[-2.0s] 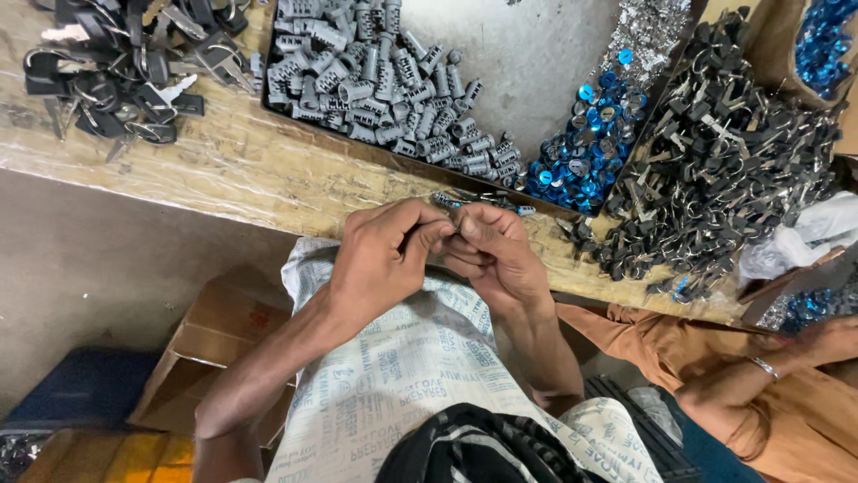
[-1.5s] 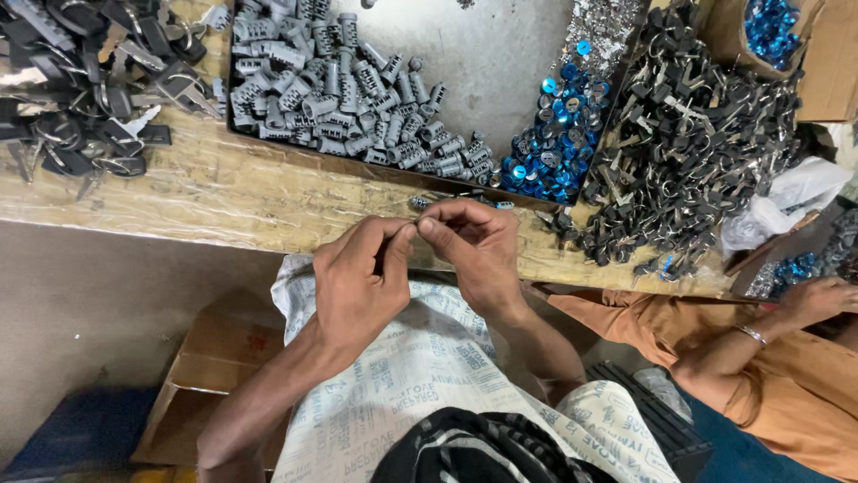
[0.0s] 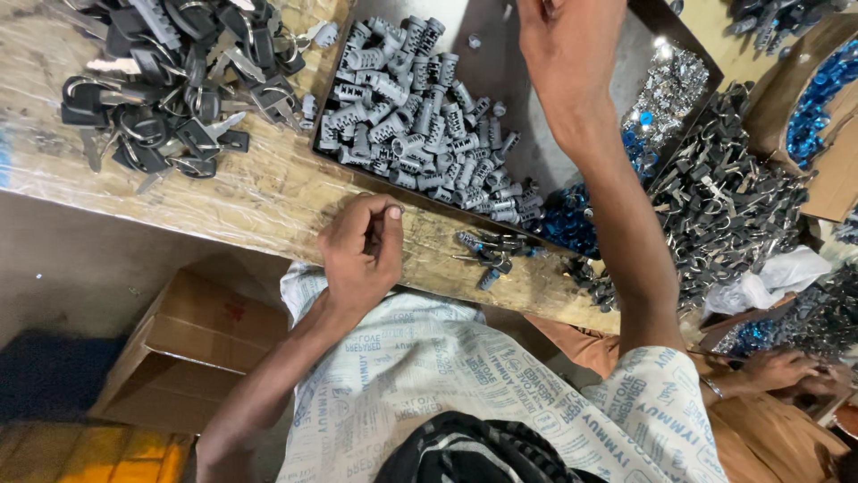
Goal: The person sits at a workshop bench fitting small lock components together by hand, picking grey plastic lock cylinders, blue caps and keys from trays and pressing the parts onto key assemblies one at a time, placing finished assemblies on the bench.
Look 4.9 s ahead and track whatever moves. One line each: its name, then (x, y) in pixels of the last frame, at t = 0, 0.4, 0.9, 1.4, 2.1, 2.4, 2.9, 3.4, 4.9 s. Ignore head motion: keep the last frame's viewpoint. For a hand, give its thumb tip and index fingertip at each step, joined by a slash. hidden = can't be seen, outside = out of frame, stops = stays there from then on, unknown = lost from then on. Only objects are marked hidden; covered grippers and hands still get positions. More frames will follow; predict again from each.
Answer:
grey lock cylinder: hidden hidden hidden hidden hidden hidden hidden (555, 126) (464, 288)
tiny metal lock shutter: hidden hidden hidden (354, 166) (434, 290) (436, 292) (449, 274) hidden hidden
left hand: (395, 209)/(392, 208) (383, 196)/(381, 197) (355, 175)/(357, 181) (346, 166)/(353, 175) (414, 278)/(420, 274) (418, 284)/(425, 277) (439, 269)/(445, 269) (423, 231)/(423, 239) (456, 284)/(450, 289)

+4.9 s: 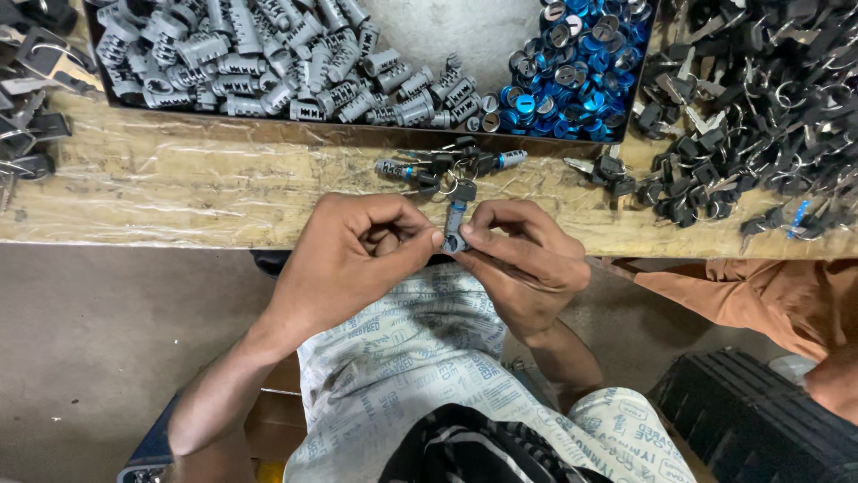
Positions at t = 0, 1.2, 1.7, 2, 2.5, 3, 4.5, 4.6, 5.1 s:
bunch of black keys with lock cylinders: (452, 168) (452, 168) (452, 168) (452, 168) (452, 168) (442, 169) (419, 168) (405, 172) (417, 178)
grey lock cylinder: (453, 243) (364, 179) (361, 174) (417, 226) (434, 276) (322, 207) (384, 192) (384, 182) (372, 184)
blue lock cap: hidden hidden outside (426, 221) (379, 214) (332, 207) (389, 195) (390, 185) (382, 186)
left hand: (435, 239)/(433, 249) (392, 205)/(389, 190) (400, 199)/(396, 183) (435, 244)/(428, 234) (454, 300)/(462, 285) (361, 227)/(360, 215) (409, 206)/(396, 187) (411, 204)/(402, 184) (417, 214)/(402, 181)
right hand: (452, 252)/(468, 228) outside (539, 3)/outside (463, 236)/(466, 220) (441, 312)/(458, 285) (480, 220)/(451, 191) (443, 201)/(420, 180) (438, 196)/(417, 173) outside

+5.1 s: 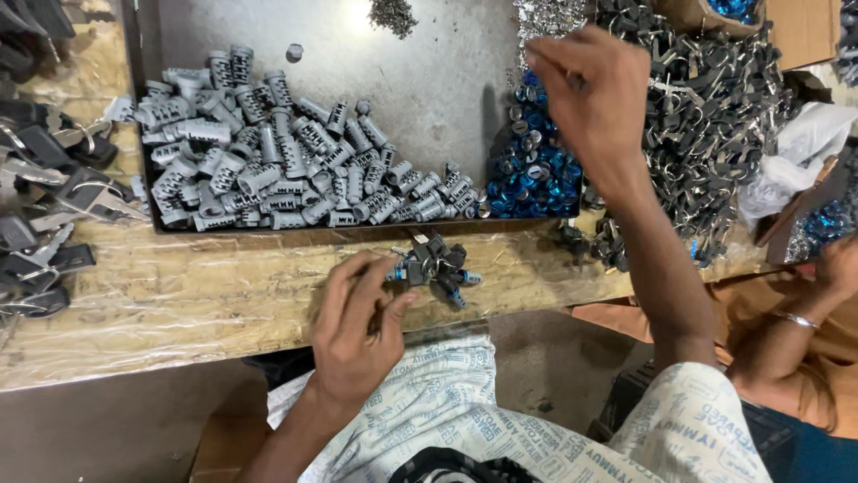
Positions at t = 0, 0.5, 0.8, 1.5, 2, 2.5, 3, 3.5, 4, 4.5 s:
tiny metal lock shutter: hidden hidden (432, 301) (429, 290) (427, 283) (454, 292) hidden hidden hidden (432, 292)
left hand: (408, 289)/(393, 261) (365, 268)/(370, 262) (422, 303)/(433, 293) (378, 259)/(381, 249) (416, 286)/(422, 287) (444, 294)/(445, 295) (435, 291)/(430, 295) (407, 257)/(403, 259) (388, 252)/(391, 257) (420, 291)/(429, 288)
right hand: (535, 65)/(530, 47) (503, 76)/(508, 71) (446, 301)/(447, 295) (458, 50)/(455, 37) (462, 290)/(453, 290) (471, 289)/(459, 290) (466, 266)/(462, 256) unknown

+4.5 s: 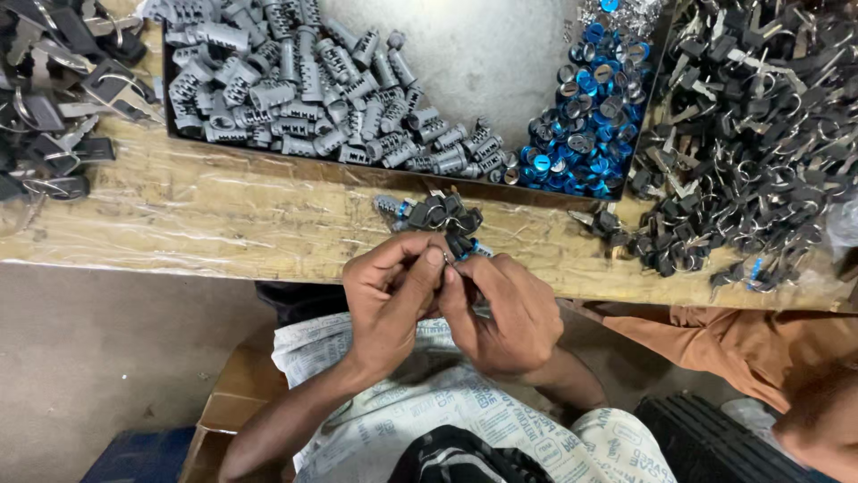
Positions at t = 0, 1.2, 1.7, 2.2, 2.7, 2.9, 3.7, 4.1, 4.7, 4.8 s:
grey lock cylinder: hidden hidden (507, 79) (462, 264) (445, 257) (446, 259) (442, 255) (450, 261) (456, 264) (459, 264)
left hand: (435, 257)/(446, 256) (416, 221)/(424, 222) (408, 214)/(417, 226) (433, 254)/(443, 271) (428, 249)/(425, 261) (433, 257)/(423, 261) (429, 252)/(422, 261) (436, 255)/(426, 265) (439, 260)/(432, 270) (441, 257)/(436, 267)
right hand: (455, 266)/(466, 261) (482, 94)/(478, 86) (503, 95)/(495, 45) (469, 271)/(481, 250) (449, 272)/(459, 246) (448, 273)/(462, 250) (439, 273)/(462, 250) (445, 275)/(466, 251) (448, 281)/(471, 254) (452, 281)/(473, 253)

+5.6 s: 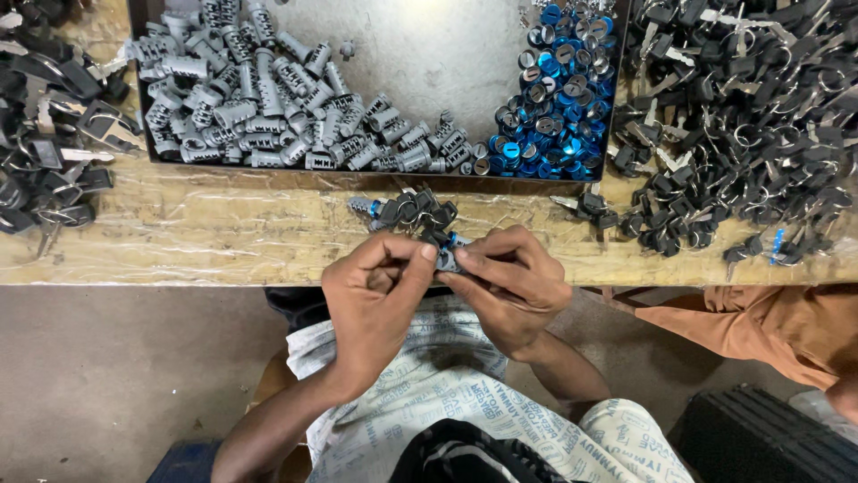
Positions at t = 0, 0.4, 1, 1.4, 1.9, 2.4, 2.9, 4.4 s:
bunch of black keys with lock cylinders: (420, 215) (420, 215) (420, 215) (420, 215) (420, 215) (420, 215) (420, 215) (435, 237)
grey lock cylinder: (448, 260) (446, 266) (450, 269) (450, 262) (406, 259) (384, 221) (375, 215) (366, 232)
left hand: (428, 251)/(429, 262) (429, 263)/(421, 272) (435, 270)/(426, 276) (437, 256)/(428, 260) (406, 248)/(409, 238) (399, 234)/(398, 218) (389, 222)/(387, 208) (395, 239)/(392, 226)
right hand: (444, 279)/(462, 254) (446, 279)/(461, 254) (450, 284)/(465, 255) (448, 281)/(463, 257) (436, 252)/(447, 231) (533, 67)/(547, 60) (507, 58)/(529, 63) (473, 246)/(485, 226)

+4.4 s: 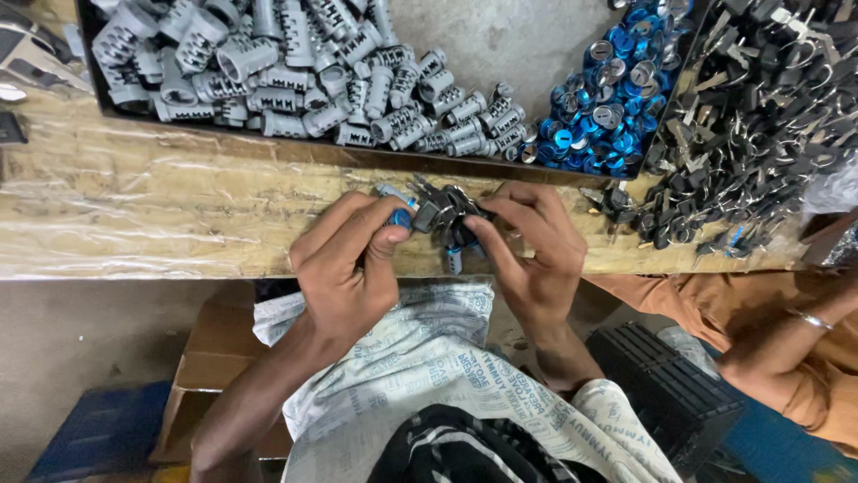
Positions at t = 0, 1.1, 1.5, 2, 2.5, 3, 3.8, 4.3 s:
bunch of black keys with lock cylinders: (445, 215) (467, 266) (478, 246) (480, 232) stops
grey lock cylinder: (394, 223) (439, 243) (471, 215) (422, 221) stops
blue lock cap: (401, 217) (446, 241) (477, 212) (439, 219) stops
left hand: (404, 217)/(399, 199) (394, 225)/(425, 200) (448, 220)/(465, 185) (399, 245)/(429, 224) (390, 199)/(390, 186) (366, 162)/(364, 155) (410, 187)/(412, 177) (405, 189)/(408, 177)
right hand: (473, 221)/(489, 202) (480, 233)/(462, 215) (489, 189)/(498, 158) (611, 2)/outside outside outside outside outside

